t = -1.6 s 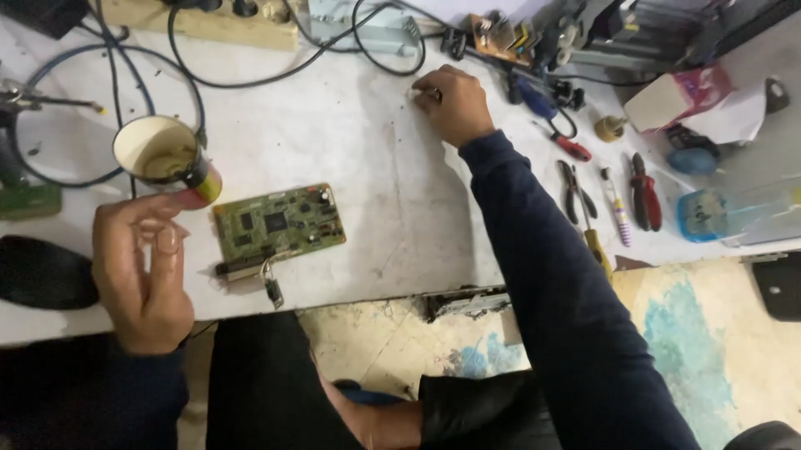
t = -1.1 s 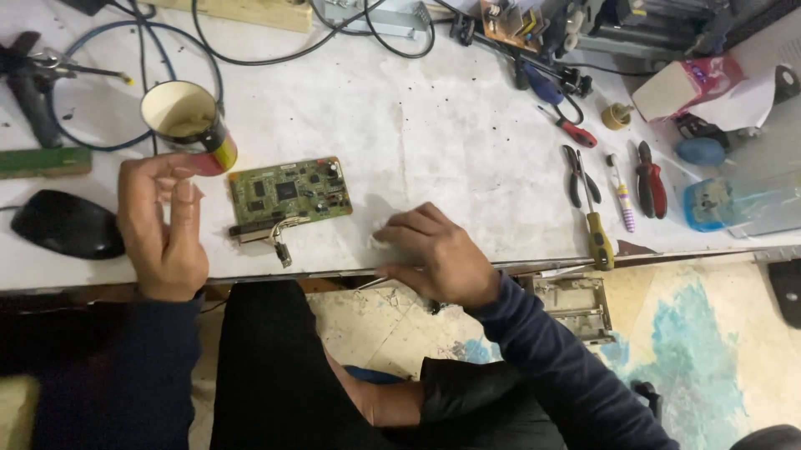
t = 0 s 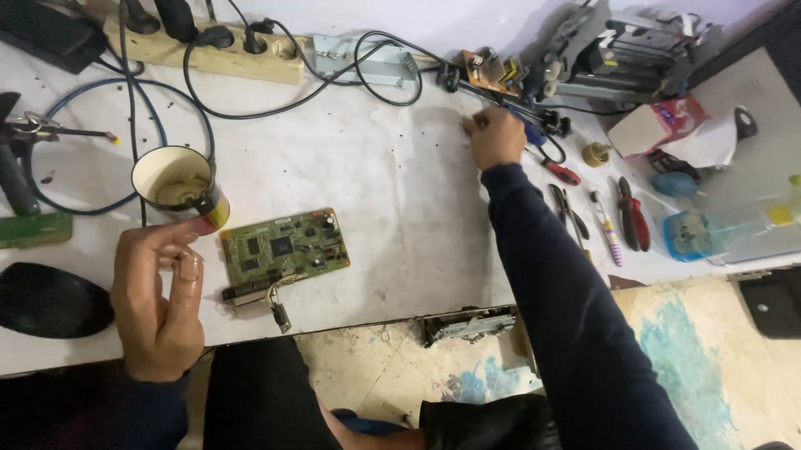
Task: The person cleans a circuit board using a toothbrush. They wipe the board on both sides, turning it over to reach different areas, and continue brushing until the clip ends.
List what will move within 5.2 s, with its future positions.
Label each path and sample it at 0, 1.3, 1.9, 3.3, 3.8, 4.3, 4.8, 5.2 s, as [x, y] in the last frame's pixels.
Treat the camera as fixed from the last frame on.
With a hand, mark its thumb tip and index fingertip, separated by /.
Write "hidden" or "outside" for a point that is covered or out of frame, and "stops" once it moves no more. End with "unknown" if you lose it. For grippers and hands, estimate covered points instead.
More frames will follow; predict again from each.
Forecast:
crumpled soiled tissue: hidden [438, 270] [387, 272] hidden hidden [177, 144] stops
white tissue: [707, 144] [707, 144] [707, 144] [707, 144] [777, 98] [743, 178] [575, 192] [556, 230]
right hand: [466, 122]/[474, 124] [447, 281]/[449, 273] [398, 282]/[398, 274] [677, 158]/[702, 146] [723, 112]/[713, 111] [640, 219]/[634, 227] [542, 206]/[542, 172] [542, 211]/[495, 198]

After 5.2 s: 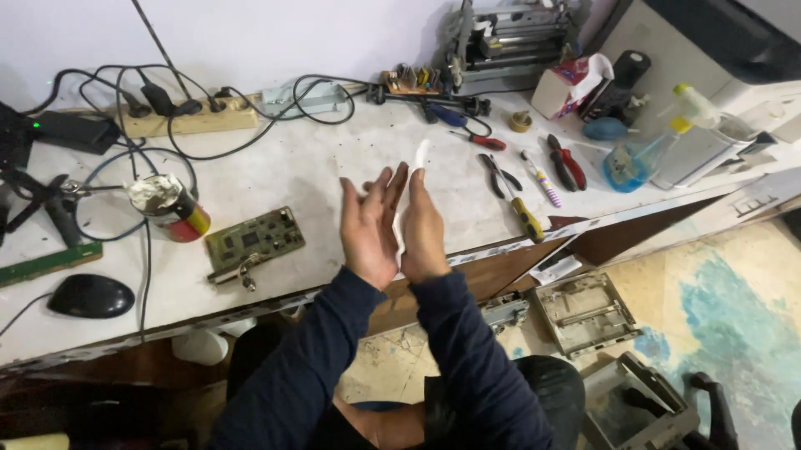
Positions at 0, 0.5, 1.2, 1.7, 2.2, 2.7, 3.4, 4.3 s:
crumpled soiled tissue: [155, 193] [155, 193] [155, 193] [155, 193] [155, 193] [158, 185] [157, 182] [175, 165]
white tissue: [413, 181] [422, 160] hidden hidden hidden hidden [413, 329] hidden
left hand: [352, 182]/[395, 160] [409, 200]/[396, 163] [415, 181]/[403, 173] [421, 187]/[440, 235] [466, 271]/[468, 208] [157, 184]/[150, 153] [141, 175]/[145, 169] [164, 170]/[177, 155]
right hand: [430, 179]/[405, 182] [432, 159]/[395, 167] [424, 224]/[433, 197] [416, 273]/[413, 242] [486, 231]/[471, 214] [491, 286]/[466, 314] [420, 301]/[416, 325] [386, 296]/[373, 282]

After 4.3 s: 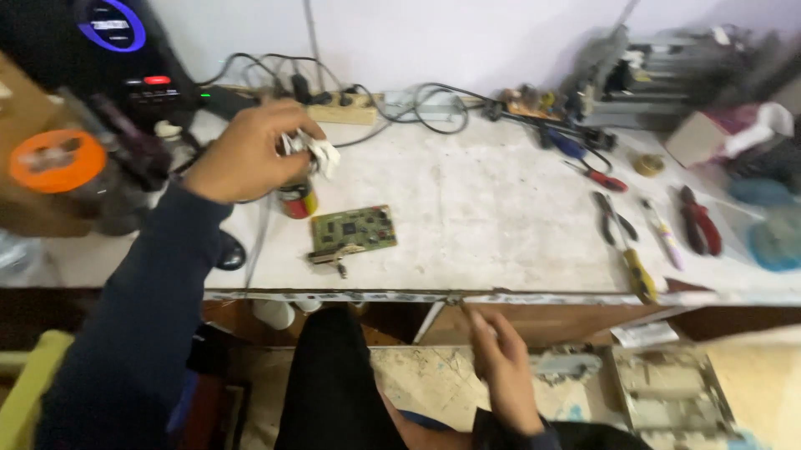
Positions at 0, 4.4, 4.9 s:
white tissue: hidden [598, 384] [521, 335]
right hand: [476, 319]/[462, 301] [596, 391]/[592, 381] [531, 343]/[506, 353]

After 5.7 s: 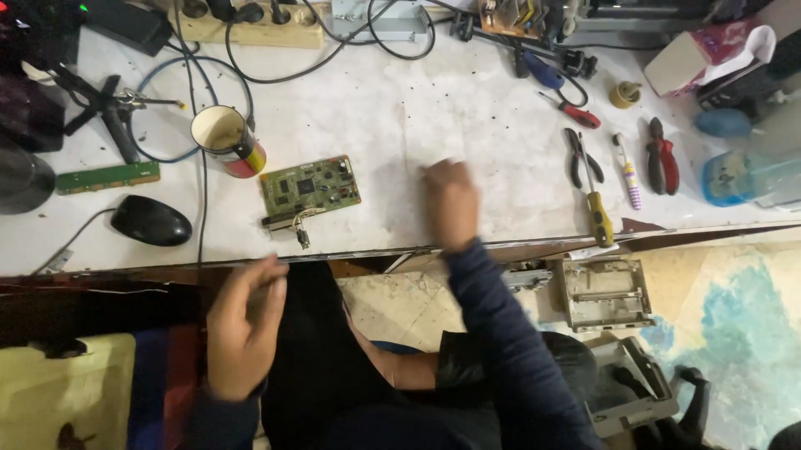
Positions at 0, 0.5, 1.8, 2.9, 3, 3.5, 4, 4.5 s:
white, yellow and purple toothbrush: [627, 170] [627, 170] [627, 170] [600, 178] [551, 196] [492, 206] [506, 211] [482, 209]
white tissue: hidden hidden [459, 198] [462, 197] [462, 197] [462, 197] [462, 197] [470, 183]
left hand: [282, 290]/[278, 261] [277, 295]/[276, 267] [281, 216]/[275, 187] [331, 276]/[330, 251] [399, 270]/[402, 242] [491, 178]/[492, 154] [432, 201]/[437, 168] [461, 172]/[469, 180]
right hand: [437, 179]/[434, 180] [487, 174]/[487, 160] [459, 202]/[463, 182] [599, 191]/[593, 191] [555, 206]/[543, 202] [502, 210]/[482, 204] [512, 216]/[504, 206] [481, 219]/[479, 202]

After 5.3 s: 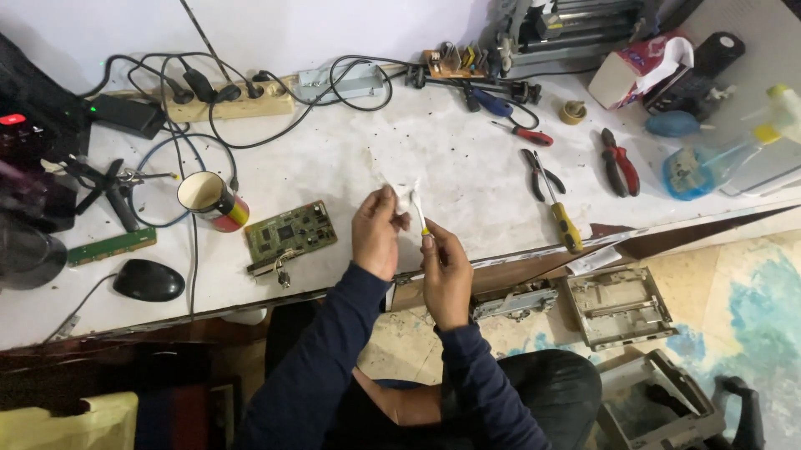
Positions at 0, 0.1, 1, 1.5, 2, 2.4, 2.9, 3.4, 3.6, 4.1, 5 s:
green circuit board: [290, 234] [290, 234] [290, 234] [290, 234] [303, 209] [319, 179] [361, 198] [374, 177] [364, 146] [362, 157] [359, 166]
white, yellow and purple toothbrush: [424, 230] [422, 230] [467, 251] [524, 318] [492, 334] [477, 338] [487, 345] [478, 347] [479, 349] [476, 351] [473, 355]
white tissue: [405, 198] [409, 197] [431, 204] [436, 191] stops
left hand: [394, 187]/[401, 195] [408, 197]/[412, 196] [420, 205]/[410, 168] [315, 263]/[293, 198] [307, 237]/[296, 209] [310, 188]/[300, 192] [360, 193]/[362, 186] [360, 178]/[356, 175] [359, 168]/[356, 154] [352, 178]/[342, 184] [352, 186]/[340, 198]
right hand: [430, 239]/[427, 220] [427, 238]/[426, 221] [469, 262]/[472, 239] [524, 325]/[526, 318] [485, 337]/[477, 327] [468, 344]/[462, 337] [476, 351]/[470, 344] [469, 353]/[463, 348] stops

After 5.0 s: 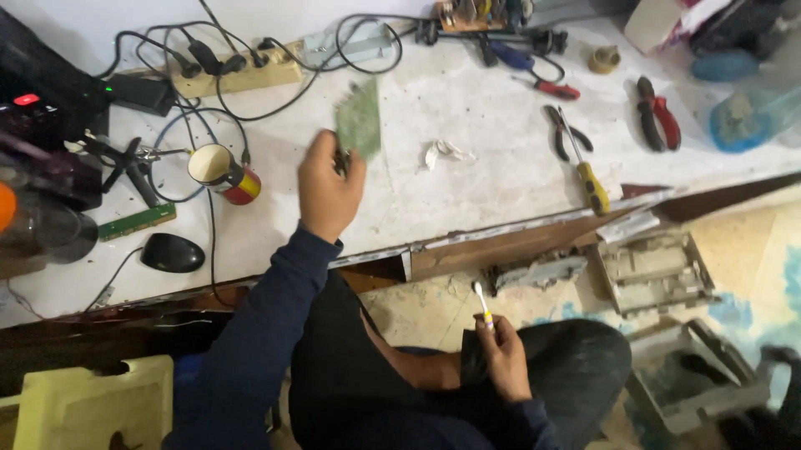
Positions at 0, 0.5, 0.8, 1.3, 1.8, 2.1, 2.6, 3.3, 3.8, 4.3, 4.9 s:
green circuit board: [358, 122] [361, 130] [361, 137] [343, 122] [359, 140] [339, 134] [365, 148] [333, 187] [334, 182] [289, 176] [307, 180]
white, yellow and purple toothbrush: [487, 318] [479, 313] [479, 314] [483, 317] [478, 316] [477, 290] [457, 172] [405, 280] [384, 223] [443, 210] [428, 218]
left hand: [352, 146]/[341, 158] [348, 155]/[338, 162] [354, 163]/[339, 173] [342, 147]/[331, 159] [350, 158]/[340, 164] [338, 152]/[334, 144] [351, 165]/[356, 164] [326, 158]/[348, 139] [319, 160]/[354, 134] [269, 152]/[307, 127] [268, 158]/[320, 127]
right hand: [479, 320]/[475, 316] [472, 321]/[467, 319] [471, 321]/[466, 319] [474, 322]/[469, 321] [469, 323]/[464, 322] [458, 290]/[458, 295] [421, 173]/[426, 181] [397, 249]/[398, 232] [404, 229]/[400, 227] [450, 211]/[448, 215] [427, 222]/[425, 220]

